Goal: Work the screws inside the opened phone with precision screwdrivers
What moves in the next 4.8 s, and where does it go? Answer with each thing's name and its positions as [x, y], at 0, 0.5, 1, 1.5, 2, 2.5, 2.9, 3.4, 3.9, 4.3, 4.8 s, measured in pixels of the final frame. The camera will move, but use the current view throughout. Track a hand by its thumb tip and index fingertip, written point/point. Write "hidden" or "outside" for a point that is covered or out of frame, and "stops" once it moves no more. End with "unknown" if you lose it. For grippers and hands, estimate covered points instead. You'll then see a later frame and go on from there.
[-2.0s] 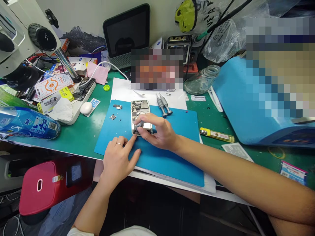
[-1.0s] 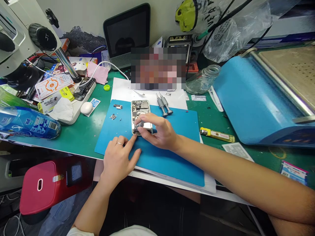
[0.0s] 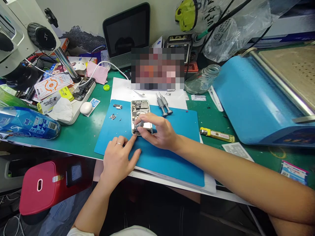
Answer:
gray precision screwdriver: [139, 125] [140, 125] [140, 125] [141, 126] [142, 126] [145, 127] [147, 129] [147, 130] [147, 129] [145, 129] [143, 130]
left hand: [138, 148]/[136, 135] [138, 147]/[136, 135] [138, 147]/[136, 135] [138, 147]/[135, 135] [139, 148]/[136, 135] [133, 141]/[132, 134] [133, 139]/[133, 135] [133, 137]/[134, 136] [128, 136]/[130, 137] [112, 132]/[114, 132] [112, 134]/[114, 132]
right hand: [139, 129]/[138, 119] [139, 130]/[138, 120] [139, 129]/[138, 120] [138, 130]/[138, 119] [139, 130]/[142, 118] [142, 132]/[149, 120] [141, 135]/[148, 122] [140, 136]/[147, 124] [140, 134]/[143, 124] [141, 134]/[147, 123] [140, 134]/[143, 124]

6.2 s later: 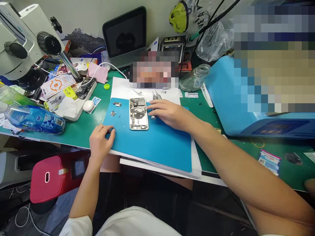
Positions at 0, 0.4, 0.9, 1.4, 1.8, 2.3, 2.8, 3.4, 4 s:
gray precision screwdriver: [152, 113] [152, 114] [150, 98] stops
left hand: [113, 129]/[114, 128] [113, 129]/[115, 128] [112, 129]/[114, 128] [113, 129]/[114, 127] [114, 129]/[114, 124] [116, 132]/[116, 127] [117, 133]/[118, 129] [134, 125]/[126, 117] [136, 124]/[129, 115]
right hand: [155, 113]/[148, 117] [155, 113]/[147, 117] [153, 111]/[143, 108] [156, 105]/[153, 108] [153, 109]/[150, 111] [133, 128]/[133, 125] [134, 126]/[133, 126] [136, 124]/[136, 121] [136, 123]/[137, 121]

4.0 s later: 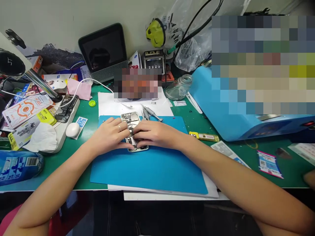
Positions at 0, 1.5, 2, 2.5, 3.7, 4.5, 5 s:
left hand: [136, 148]/[124, 137] [137, 148]/[132, 146] [137, 147]/[131, 146] [135, 147]/[131, 146] [134, 144]/[128, 144] [133, 142]/[130, 144] [133, 143]/[132, 140]

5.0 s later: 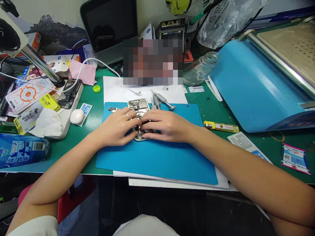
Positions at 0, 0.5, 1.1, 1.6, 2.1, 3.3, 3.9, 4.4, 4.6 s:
gray precision screwdriver: [164, 100] [164, 100] [164, 100] [164, 100] [164, 100] [164, 100] [169, 114] [186, 122] [180, 121]
left hand: [139, 130]/[138, 128] [139, 132]/[138, 128] [134, 124]/[134, 126] [130, 121]/[132, 125] [127, 123]/[124, 130] [120, 118]/[121, 125] [121, 118]/[122, 125] [120, 115]/[122, 121] [120, 113]/[123, 119]
right hand: [143, 136]/[141, 133] [143, 132]/[141, 132] [171, 95]/[168, 96] [165, 100]/[160, 100] [166, 104]/[161, 106] [157, 116]/[154, 112] [163, 122]/[161, 119] [213, 113]/[203, 113] [198, 111]/[192, 110]

